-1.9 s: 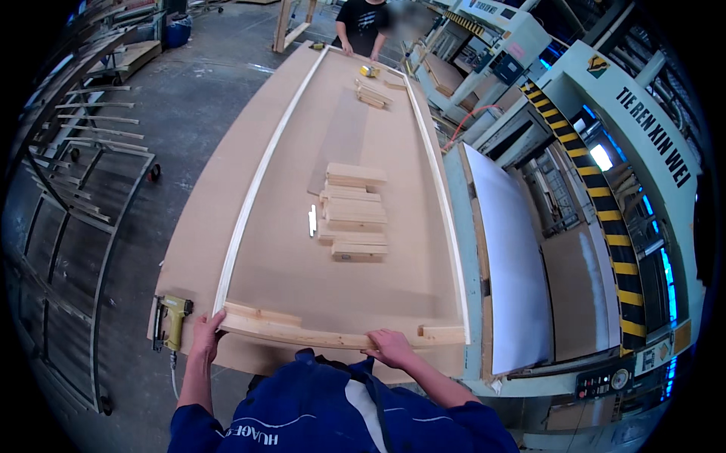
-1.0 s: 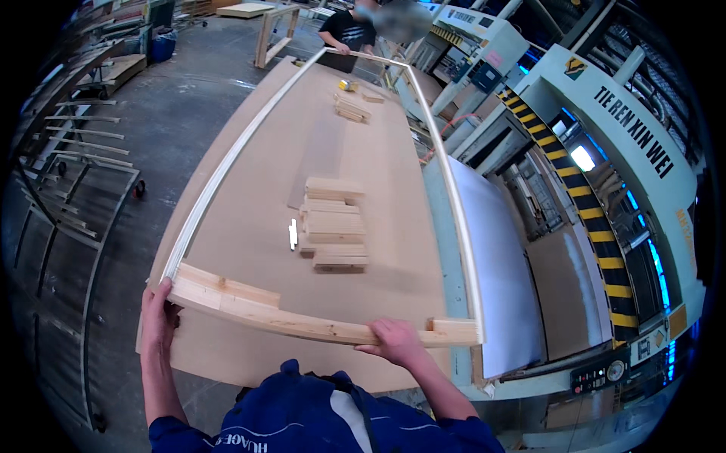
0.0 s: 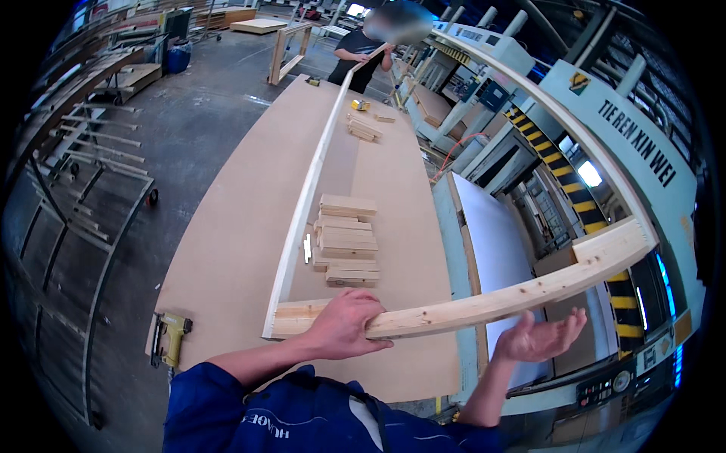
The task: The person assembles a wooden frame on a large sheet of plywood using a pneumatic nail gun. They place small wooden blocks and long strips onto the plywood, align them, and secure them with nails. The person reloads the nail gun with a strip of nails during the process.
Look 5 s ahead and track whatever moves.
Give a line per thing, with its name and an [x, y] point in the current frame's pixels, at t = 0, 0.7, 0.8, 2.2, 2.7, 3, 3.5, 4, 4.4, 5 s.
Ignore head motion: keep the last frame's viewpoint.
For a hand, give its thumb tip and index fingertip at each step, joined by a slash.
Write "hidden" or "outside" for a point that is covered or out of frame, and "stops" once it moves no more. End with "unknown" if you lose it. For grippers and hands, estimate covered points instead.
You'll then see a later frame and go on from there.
large rectangular wooden frame: [465, 311] [532, 282] [535, 282] [322, 357] [319, 368] [319, 366] [322, 362] [325, 370] stops
yellow-green pneumatic nail gun: [171, 336] [171, 336] [171, 336] [171, 336] [171, 336] [171, 336] [171, 336] [170, 331] [171, 345] [205, 356]
left hand: [388, 345]/[383, 322] [426, 338]/[436, 300] [423, 334]/[434, 294] [274, 344]/[270, 339] [267, 350]/[266, 357] [269, 352]/[268, 361] [238, 360]/[238, 361] [177, 350]/[165, 328] [181, 353]/[173, 351] [213, 370]/[207, 376]
right hand: [527, 312]/[559, 302] [539, 303]/[512, 271] [535, 303]/[508, 269] [338, 368]/[341, 357] [329, 376]/[331, 362] [333, 375]/[333, 358] [325, 373]/[330, 356] [238, 356]/[234, 318] [241, 362]/[231, 324] [230, 355]/[219, 326]

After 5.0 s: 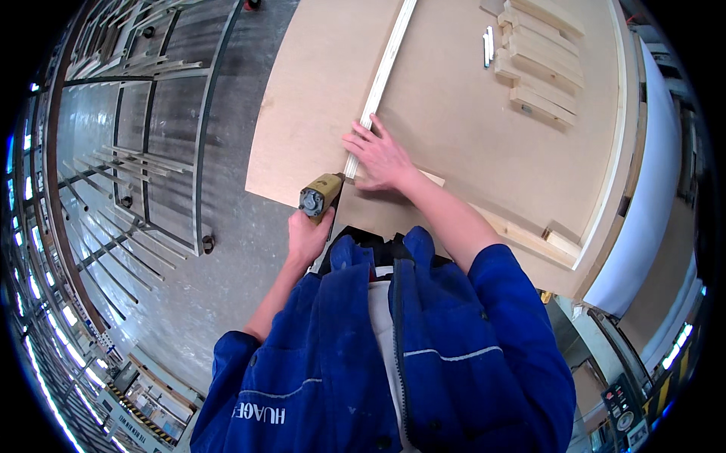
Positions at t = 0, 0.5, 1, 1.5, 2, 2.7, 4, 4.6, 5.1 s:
yellow-green pneumatic nail gun: [321, 196] [341, 192] [332, 196] [339, 173] [340, 179] [361, 175] [306, 206] [347, 207] [396, 229]
left hand: [331, 210]/[323, 214] [345, 207]/[337, 200] [338, 209]/[331, 203] [345, 186]/[338, 187] [347, 192]/[339, 190] [341, 178]/[345, 169] [307, 218]/[296, 214] [340, 212]/[335, 208] [393, 236]/[376, 225]
right hand: [359, 183]/[348, 144] [359, 182]/[348, 147] [362, 181]/[356, 136] [414, 203]/[423, 166] [413, 202]/[422, 166] [412, 180]/[421, 167] [403, 180]/[423, 151] [444, 208]/[454, 185] [555, 238]/[575, 243]

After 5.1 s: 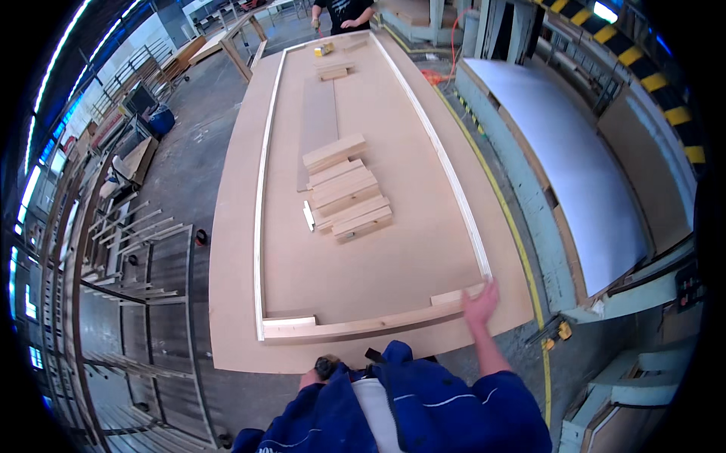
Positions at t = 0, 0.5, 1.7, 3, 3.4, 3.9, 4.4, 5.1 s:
yellow-green pneumatic nail gun: [326, 367] [378, 356] [404, 354] [478, 307] [478, 317] [478, 315] [477, 320] [389, 451]
left hand: [329, 374]/[317, 373] [380, 365]/[371, 361] [415, 347]/[400, 354] [489, 310]/[481, 314] [489, 319]/[481, 324] [489, 318]/[480, 325] [489, 322]/[479, 324] [400, 438]/[385, 444]
right hand: [466, 294]/[487, 280] [481, 295]/[485, 288] [478, 311]/[465, 284] [482, 310]/[472, 285] [480, 310]/[470, 285] [480, 309]/[471, 284] [481, 311]/[471, 285] [478, 296]/[468, 282]

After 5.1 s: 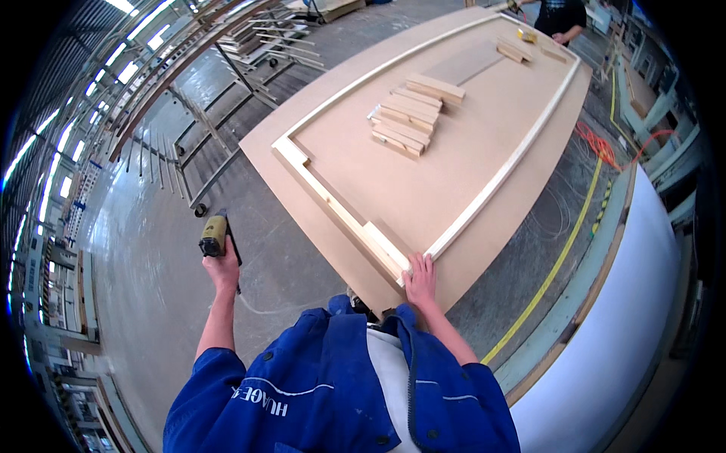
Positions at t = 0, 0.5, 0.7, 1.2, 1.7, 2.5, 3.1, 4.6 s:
yellow-green pneumatic nail gun: [216, 237] [298, 238] [375, 221] [407, 282] [403, 299] [404, 296] [418, 211] [394, 220]
silver strip of nails: [371, 116] [371, 116] [371, 116] [371, 116] [371, 116] [372, 123] hidden [335, 164]
left hand: [228, 239]/[221, 234] [297, 236]/[302, 240] [370, 231]/[373, 221] [395, 187]/[401, 183] [392, 123]/[388, 108] [370, 133]/[369, 132] [362, 198]/[371, 192] [347, 221]/[351, 184]
right hand: [404, 273]/[411, 256] [402, 278]/[411, 260] [382, 253]/[388, 243] [419, 285]/[411, 281] [417, 300]/[408, 296] [413, 297]/[405, 297] [411, 208]/[410, 203] [421, 219]/[407, 202]

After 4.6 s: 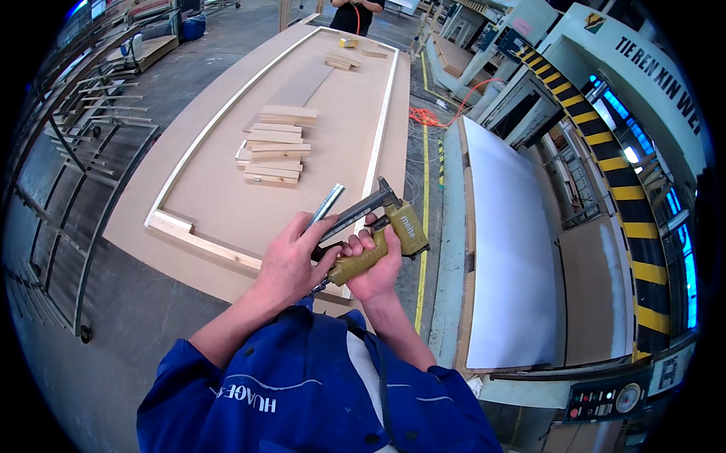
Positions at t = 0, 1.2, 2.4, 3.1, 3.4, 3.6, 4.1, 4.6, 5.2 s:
yellow-green pneumatic nail gun: [377, 236] [400, 254] [408, 249] [415, 245] [415, 246] [413, 246] [417, 240] [406, 245] [422, 230]
silver strip of nails: [326, 205] [370, 229] [417, 224] [411, 231] [411, 233] [414, 233] hidden hidden hidden
left hand: [335, 255]/[333, 221] [344, 240]/[367, 221] [401, 237]/[428, 216] [365, 250]/[369, 242] [369, 248]/[371, 247] [379, 248]/[378, 251] [388, 230]/[378, 230] [412, 217]/[396, 233] [360, 241]/[366, 224]
right hand: [390, 226]/[370, 219] [437, 246]/[409, 245] [437, 239]/[404, 232] [454, 242]/[422, 250] [450, 241]/[422, 230] [447, 240]/[421, 230] [446, 239]/[425, 228] [442, 236]/[424, 246] [454, 230]/[445, 220]

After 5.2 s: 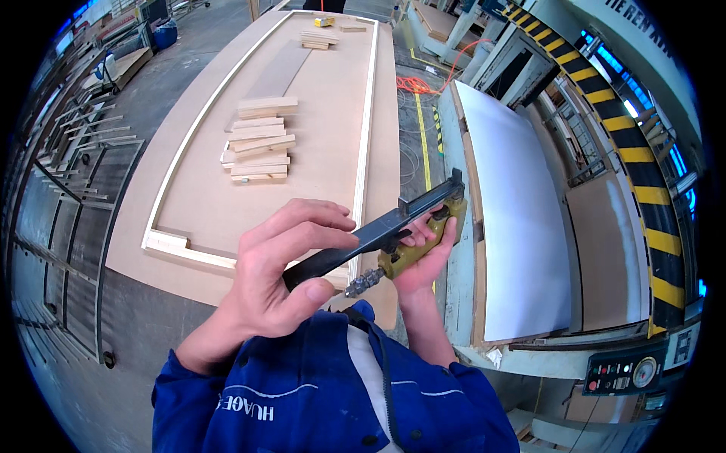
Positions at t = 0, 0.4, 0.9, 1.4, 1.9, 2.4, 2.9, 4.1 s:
yellow-green pneumatic nail gun: [413, 230] [405, 222] [410, 205] [415, 212] [411, 212] [392, 214] [325, 238] [303, 329]
left hand: [324, 283]/[342, 240] [324, 231]/[346, 223] [390, 246]/[399, 228] [346, 266]/[358, 232] [357, 288]/[384, 217] [363, 249]/[368, 209] [326, 254]/[326, 238] [315, 334]/[305, 334]
right hand: [454, 216]/[441, 207] [441, 208]/[426, 197] [437, 209]/[408, 201] [453, 206]/[433, 196] [453, 208]/[430, 201] [401, 210]/[383, 199] [330, 267]/[337, 251] [338, 298]/[334, 268]

